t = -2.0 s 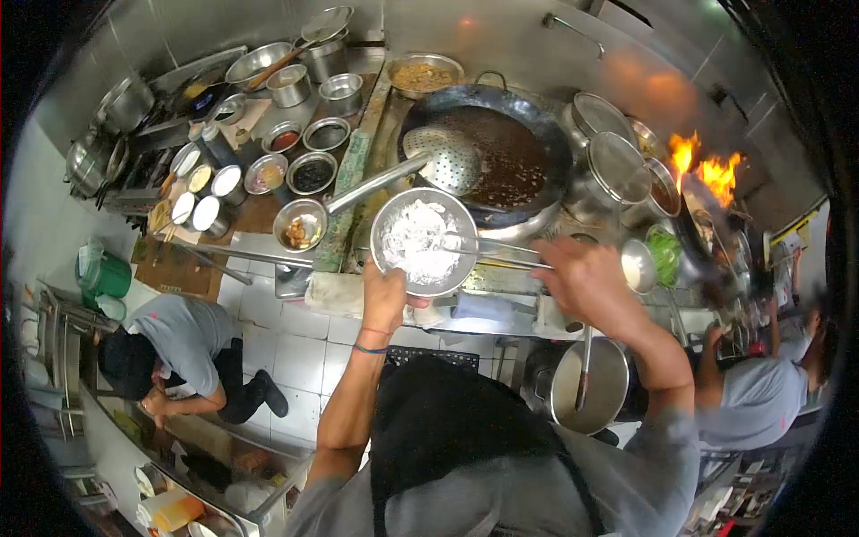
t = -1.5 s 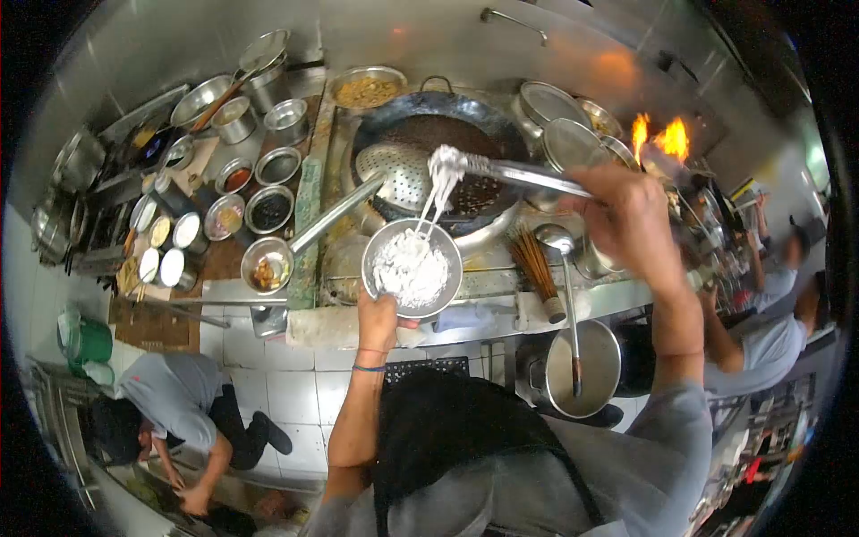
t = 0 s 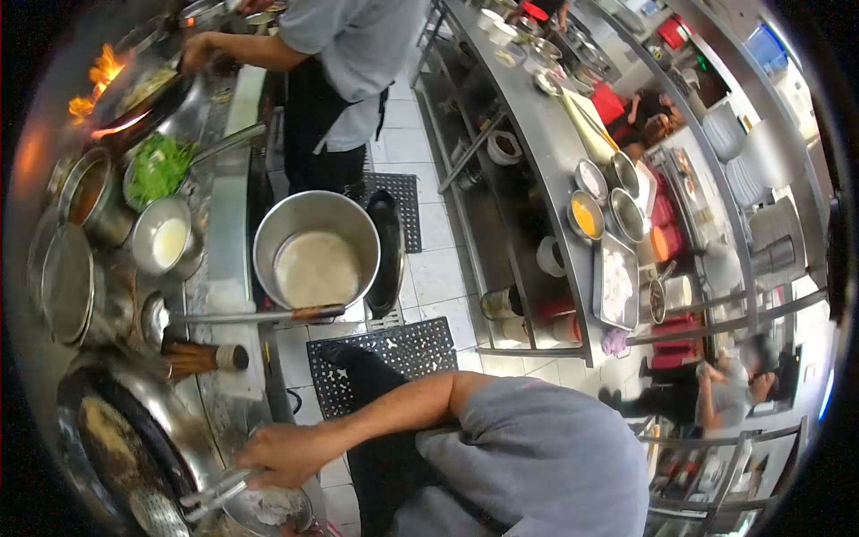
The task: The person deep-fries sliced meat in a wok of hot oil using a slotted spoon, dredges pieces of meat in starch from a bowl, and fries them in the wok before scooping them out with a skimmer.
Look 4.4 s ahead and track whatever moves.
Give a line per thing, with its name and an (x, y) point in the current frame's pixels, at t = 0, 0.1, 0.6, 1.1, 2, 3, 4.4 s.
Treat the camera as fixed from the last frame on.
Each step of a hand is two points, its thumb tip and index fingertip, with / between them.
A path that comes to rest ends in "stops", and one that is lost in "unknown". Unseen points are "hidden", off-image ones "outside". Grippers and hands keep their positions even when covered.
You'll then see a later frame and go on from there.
steel bowl of white starch: (268, 507) (263, 496) (259, 482) outside outside outside outside
metal tongs: (219, 493) (224, 481) (241, 467) outside hidden hidden hidden
left hand: (297, 526)/(291, 516) (288, 514)/(288, 507) (281, 513)/(280, 506) outside outside outside outside
right hand: (260, 489)/(259, 472) (265, 474)/(264, 458) (276, 464)/(257, 441) outside/(249, 529) unknown

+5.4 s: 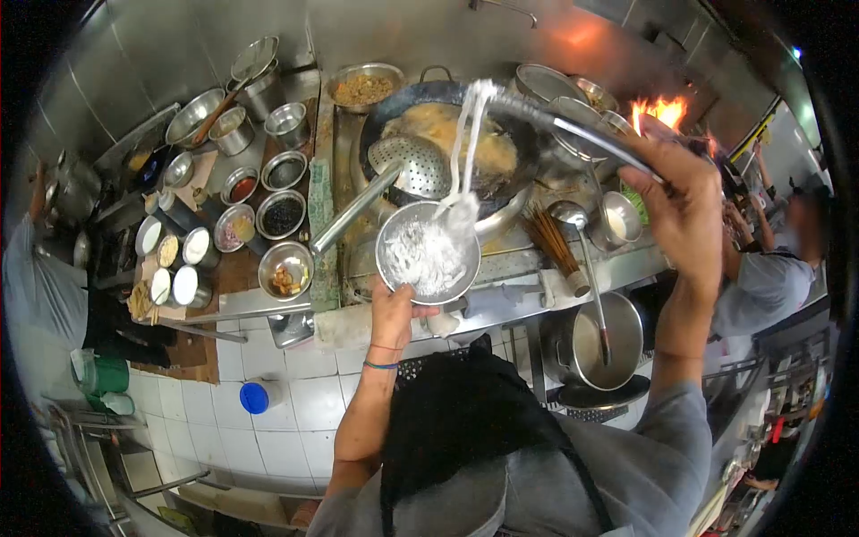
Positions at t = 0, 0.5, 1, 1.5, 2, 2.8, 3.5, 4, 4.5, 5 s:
steel bowl of white starch: (428, 252) (424, 262) (405, 281) (424, 255) (430, 246) (397, 261) (429, 252) (433, 251) (429, 233) (415, 231)
metal tongs: (570, 126) (597, 77) (540, 158) (453, 277) (553, 92) (456, 198) (539, 66) (517, 61) (457, 222) (464, 212)
bunch of starch-coated meat strips: (470, 141) (529, 95) (493, 174) hidden hidden hidden hidden hidden hidden hidden
bunch of starch-coated meat strips: hidden hidden hidden (407, 258) (477, 100) hidden hidden hidden hidden hidden
bunch of starch-coated meat strips: hidden hidden hidden hidden hidden hidden (488, 68) (473, 93) hidden hidden
left hand: (411, 288)/(406, 261) (411, 294)/(405, 272) (389, 309)/(389, 288) (399, 289)/(393, 257) (413, 278)/(409, 253) (377, 299)/(365, 270) (416, 285)/(403, 263) (430, 290)/(407, 269) (407, 275)/(385, 240) (406, 271)/(383, 241)
right hand: (630, 170)/(634, 144) (625, 105)/(633, 93) (563, 178)/(575, 167) (507, 283)/(493, 259) (599, 118)/(597, 96) (504, 201)/(496, 178) (574, 84)/(574, 71) (540, 76)/(542, 65) (515, 228)/(508, 205) (519, 221)/(510, 201)

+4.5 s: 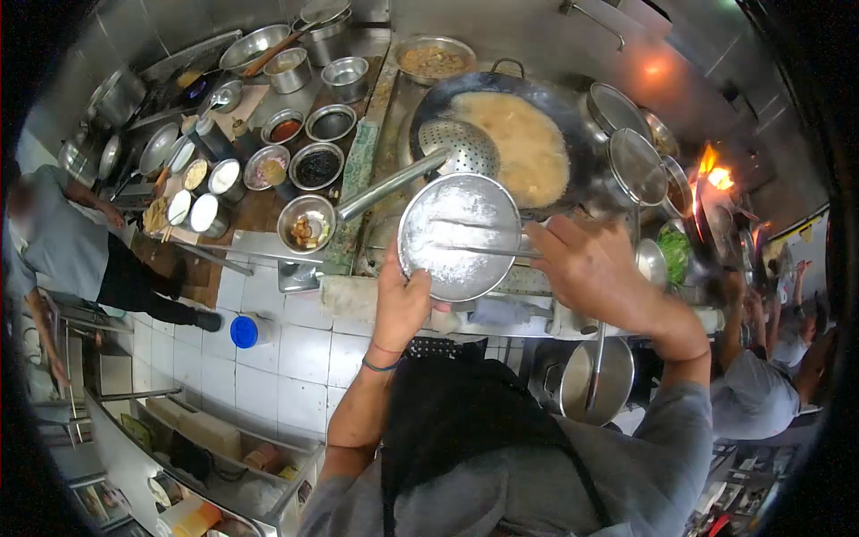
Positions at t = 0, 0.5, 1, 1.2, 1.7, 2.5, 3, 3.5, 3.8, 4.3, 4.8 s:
steel bowl of white starch: (459, 236) (445, 230) (438, 243) (431, 250) (400, 257) (501, 212) (467, 235) (506, 337) (564, 446) (593, 526) outside
metal tongs: (490, 239) (501, 229) (594, 94) (563, 77) (528, 60) (612, 182) (592, 283) (630, 399) (636, 492) outside outside
bunch of starch-coated meat strips: hidden (433, 236) (534, 92) (520, 78) hidden hidden hidden hidden hidden hidden hidden
left hand: (424, 272)/(412, 229) (424, 267)/(410, 230) (423, 278)/(405, 245) (416, 287)/(398, 254) (390, 298)/(371, 265) (477, 257)/(458, 217) (436, 272)/(430, 237) (461, 342)/(466, 317) (533, 438)/(545, 418) (591, 523)/(594, 521) outside/(613, 536)
right hand: (547, 263)/(548, 238) (553, 256)/(551, 234) (629, 120)/(629, 105) (585, 92)/(593, 83) (555, 86)/(563, 76) (646, 216)/(648, 193) (607, 323)/(586, 336) (618, 435)/(594, 433) (616, 515)/(606, 506) outside outside

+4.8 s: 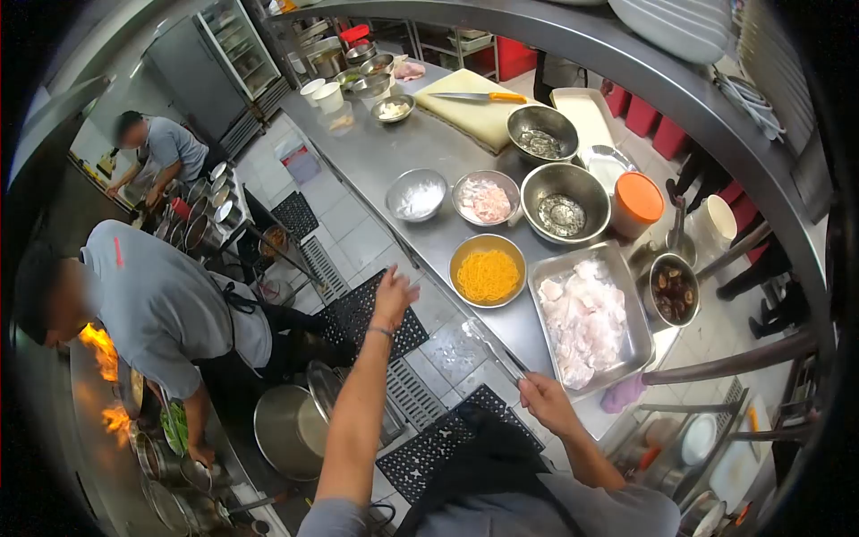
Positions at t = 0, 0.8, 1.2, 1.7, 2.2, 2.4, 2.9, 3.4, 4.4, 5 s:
metal tongs: (498, 354) (321, 465) outside outside outside (132, 528) hidden hidden (325, 511) (313, 531)
long-handled wire mesh skimmer: (171, 508) (171, 508) (171, 508) (171, 508) (171, 508) (171, 514) outside outside hidden outside
left hand: (408, 281)/(398, 270) outside outside outside outside/(211, 533) outside outside outside unknown
right hand: (522, 381)/(518, 395) (347, 480)/(349, 470) outside outside outside (137, 524)/(132, 517) (150, 503)/(148, 497) (156, 504)/(154, 498) (345, 510)/(333, 503) (328, 535)/(327, 528)

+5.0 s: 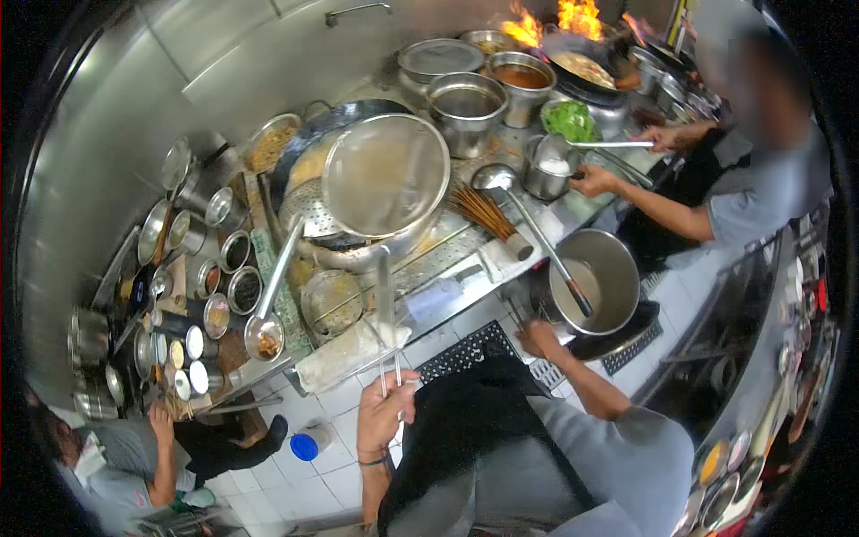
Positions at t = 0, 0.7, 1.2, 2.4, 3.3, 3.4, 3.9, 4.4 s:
long-handled wire mesh skimmer: (385, 177) (416, 79) (473, 7) (319, 111) (301, 165) (297, 149) (312, 159) hidden
left hand: (411, 386)/(414, 378) (432, 395)/(433, 384) (404, 394)/(397, 393) (429, 461)/(426, 457) (455, 473)/(457, 475) (458, 471)/(459, 472) (465, 482)/(468, 482) (463, 473)/(465, 475)
right hand: (515, 335)/(519, 330) (461, 258)/(451, 243) (481, 58)/(479, 56) (431, 216)/(424, 206) (388, 209)/(384, 207) (388, 201)/(382, 200) (407, 209)/(408, 210) (439, 208)/(428, 192)

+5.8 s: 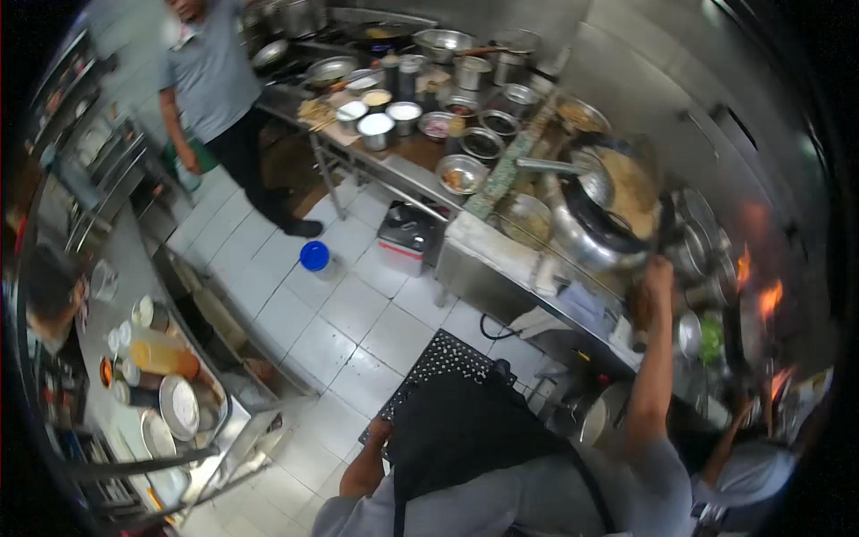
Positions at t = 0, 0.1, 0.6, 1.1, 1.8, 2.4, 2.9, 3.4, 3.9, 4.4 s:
long-handled wire mesh skimmer: (644, 175) (640, 174) (664, 160) (645, 170) (665, 175) (691, 191) (688, 188) (666, 190) (681, 148) (666, 150)
left hand: (390, 422)/(387, 425) (391, 422)/(388, 423) (390, 414)/(390, 419) (392, 417)/(388, 422) (378, 418)/(374, 421) (408, 402)/(403, 403) (420, 325)/(421, 318) (505, 184)/(512, 184) (455, 195)/(459, 193) (525, 187)/(531, 183)
right hand: (651, 263)/(646, 261) (655, 257)/(648, 260) (662, 253)/(658, 251) (657, 253)/(654, 253) (659, 286)/(654, 280) (672, 268)/(668, 268) (678, 272)/(674, 269) (664, 261)/(661, 256) (674, 241)/(669, 244) (656, 252)/(656, 247)

